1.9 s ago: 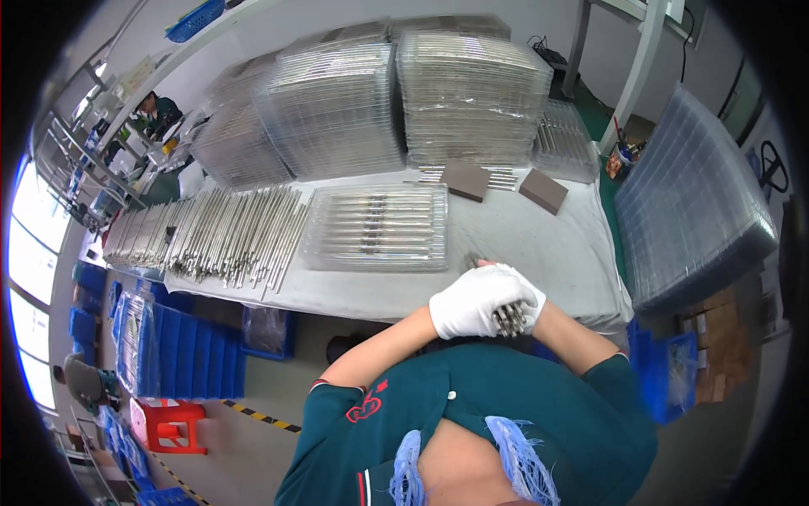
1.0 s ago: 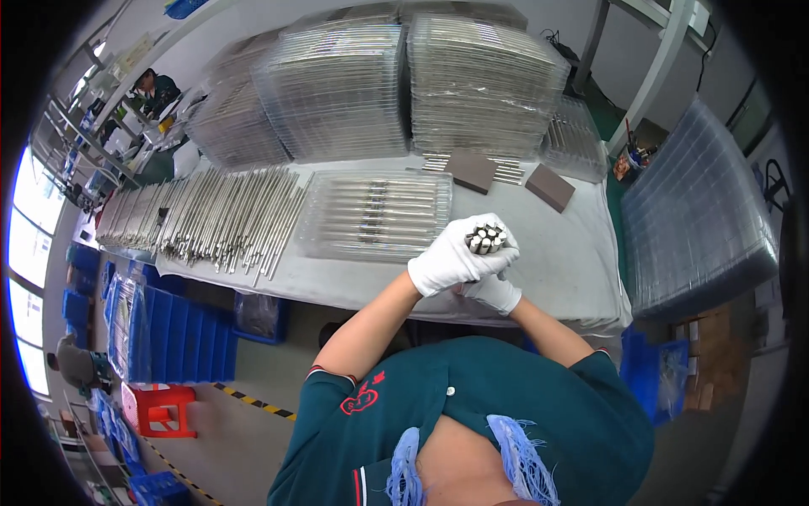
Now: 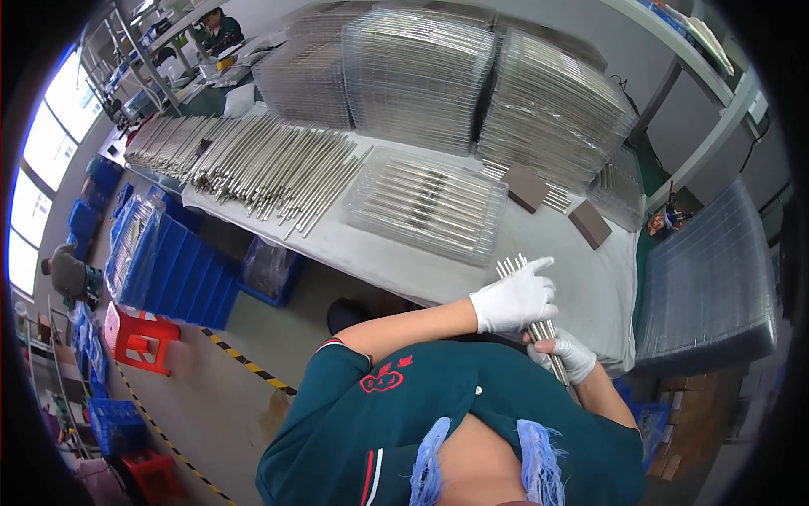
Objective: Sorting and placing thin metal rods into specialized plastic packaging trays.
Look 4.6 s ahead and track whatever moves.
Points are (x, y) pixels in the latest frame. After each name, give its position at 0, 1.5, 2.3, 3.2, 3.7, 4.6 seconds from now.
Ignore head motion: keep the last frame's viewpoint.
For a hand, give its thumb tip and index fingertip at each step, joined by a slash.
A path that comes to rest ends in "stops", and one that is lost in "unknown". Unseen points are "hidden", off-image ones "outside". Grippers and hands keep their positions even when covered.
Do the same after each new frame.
bundle of thin metal rods: (533, 316) (397, 259) (398, 262) (394, 267) (391, 252) (436, 167)
left hand: (535, 319)/(551, 304) (373, 233)/(385, 224) (378, 234)/(390, 233) (374, 234)/(382, 221) (366, 238)/(387, 227) unknown
right hand: (537, 341)/(524, 340) (446, 215)/(455, 206) (447, 210)/(448, 195) (412, 284)/(423, 293) (414, 270)/(424, 277) (457, 187)/(470, 182)

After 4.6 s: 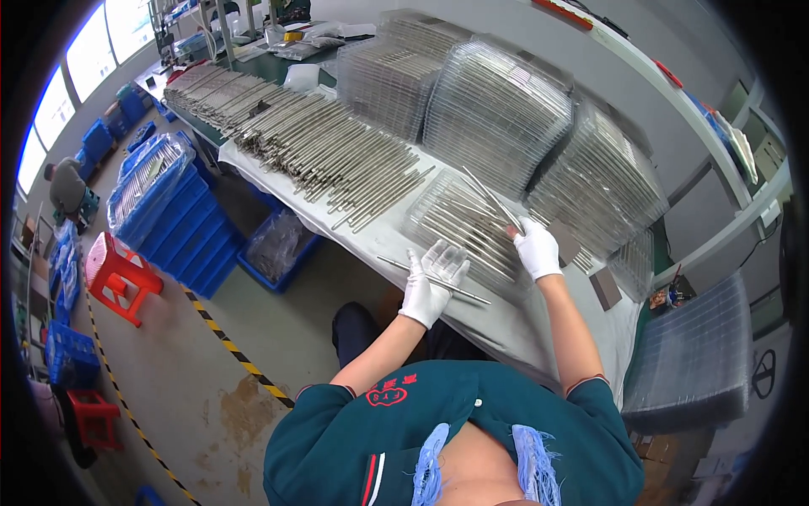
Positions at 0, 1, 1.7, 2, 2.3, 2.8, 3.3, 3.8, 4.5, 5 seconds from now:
bundle of thin metal rods: (496, 204) (499, 204) (490, 201) (484, 220) (484, 220) (484, 220) (484, 220) (484, 220) hidden hidden
clear plastic tray: hidden hidden hidden hidden hidden (734, 342) (752, 335) (645, 157) (479, 229) (481, 227)
right hand: (509, 228)/(519, 226) (513, 224)/(522, 221) (508, 217)/(513, 209) (516, 209)/(522, 191) (668, 252)/(688, 229) (744, 382)/(744, 388) unknown

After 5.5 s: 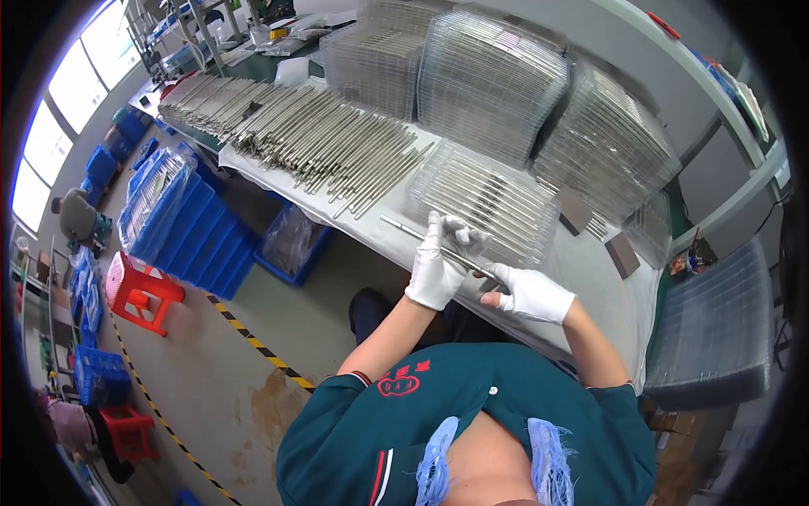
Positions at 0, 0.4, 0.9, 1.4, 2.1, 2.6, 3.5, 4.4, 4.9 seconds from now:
short stack of clear trays filled with rods: (483, 209) (483, 209) (483, 209) (483, 209) (483, 209) (483, 209) (488, 205) (484, 227) (465, 211)
clear plastic tray: (487, 202) (487, 202) (487, 202) (487, 202) (487, 202) (487, 202) (488, 197) (487, 215) (466, 197)
single thin metal rod: (442, 249) (477, 207) (472, 213) hidden hidden hidden hidden hidden hidden
left hand: (429, 217)/(452, 227) (436, 216)/(417, 184) (426, 214)/(408, 181) (404, 210)/(397, 182) (411, 206)/(410, 187) (397, 216)/(401, 182) (411, 190)/(415, 186) (450, 204)/(444, 217) (405, 193)/(409, 192)
right hand: (483, 287)/(485, 281) (521, 234)/(522, 226) (485, 238)/(487, 210) (433, 216)/(430, 193) (417, 212)/(420, 197) (506, 203)/(522, 172) (553, 231)/(551, 231) (540, 256)/(509, 251) (511, 238)/(499, 234)

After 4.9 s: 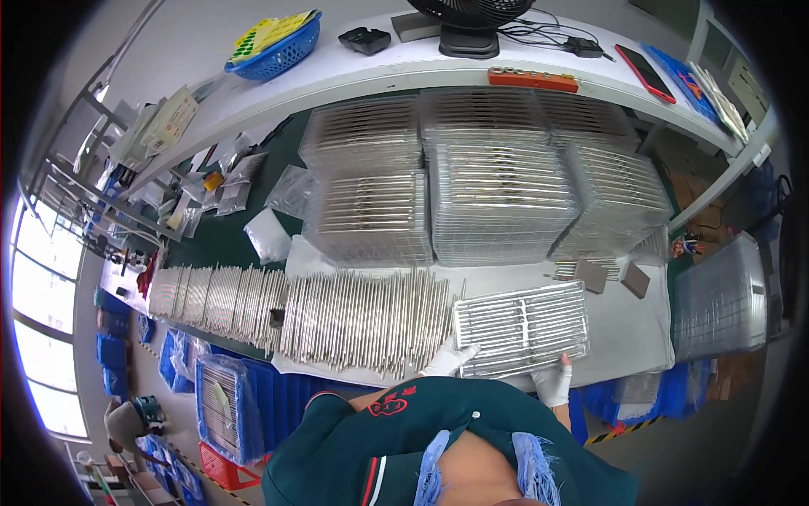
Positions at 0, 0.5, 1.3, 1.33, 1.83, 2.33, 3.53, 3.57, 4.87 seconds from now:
short stack of clear trays filled with rods: (521, 329) (341, 255) (358, 188) (358, 189) (367, 190) (373, 191) (362, 194) stops
clear plastic tray: (521, 326) (338, 251) (357, 183) (357, 184) (367, 185) (373, 185) (361, 185) stops
left hand: (476, 345)/(471, 333) (294, 276)/(300, 263) (315, 193)/(320, 201) (316, 193)/(320, 201) (319, 199)/(318, 202) (319, 195)/(319, 194) (378, 451)/(376, 450) (381, 455)/(381, 454) (251, 305)/(234, 305)
right hand: (566, 353)/(551, 333) (403, 297)/(400, 272) (413, 207)/(403, 204) (415, 209)/(404, 205) (419, 217)/(415, 222) (431, 246)/(451, 231) (489, 338)/(489, 334) (490, 336)/(489, 332) (454, 321)/(457, 318)

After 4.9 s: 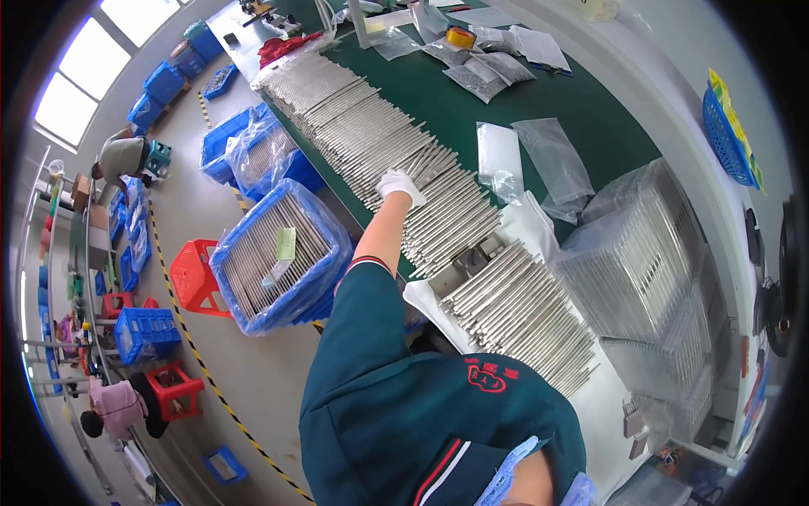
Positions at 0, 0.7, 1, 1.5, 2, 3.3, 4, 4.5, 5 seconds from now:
handful of thin metal rods: (415, 176) (467, 198) (485, 302) (572, 360) (581, 390) (565, 445) (599, 470) (603, 470) (611, 476)
handful of thin metal rods: hidden hidden hidden (390, 152) (394, 145) (365, 158) (520, 328) (594, 377) (585, 422)
left hand: (420, 198)/(394, 175) (454, 226)/(449, 225) (485, 316)/(475, 311) (404, 170)/(377, 146) (416, 167)/(388, 140) (389, 151)/(384, 149) (548, 300)/(534, 309) (595, 381)/(584, 379) (572, 435)/(581, 415)
right hand: (565, 380)/(561, 375) (530, 317)/(545, 277) (521, 318)/(517, 289) (563, 384)/(574, 373) (566, 412)/(575, 405) (549, 448)/(547, 447) (594, 466)/(593, 473) (599, 463)/(603, 478) (570, 439)/(596, 416)

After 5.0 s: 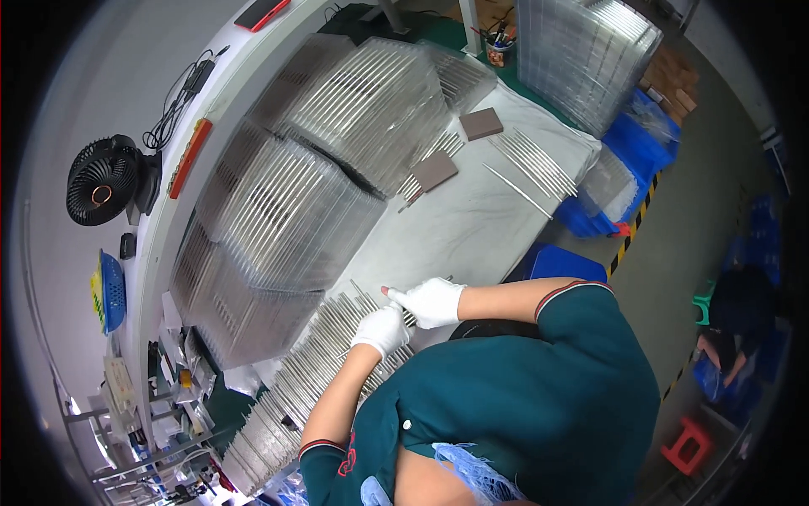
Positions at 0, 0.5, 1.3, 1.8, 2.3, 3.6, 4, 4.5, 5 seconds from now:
handful of thin metal rods: (394, 314) (449, 254) (501, 189) (510, 176) (514, 168) hidden hidden hidden hidden
left hand: (414, 327)/(391, 316) (333, 317)/(325, 299) (341, 365)/(337, 357) (365, 368)/(359, 363) (368, 392)/(364, 389) (266, 446)/(262, 452) (267, 445)/(264, 450) (271, 444)/(270, 446) (269, 444)/(273, 443)
right hand: (421, 326)/(391, 293) (440, 260)/(436, 247) (510, 214)/(522, 199) (501, 191)/(510, 160) (500, 185)/(505, 159) (454, 232)/(470, 220) (445, 241)/(460, 233) (426, 257)/(441, 255) (422, 283)/(432, 287)

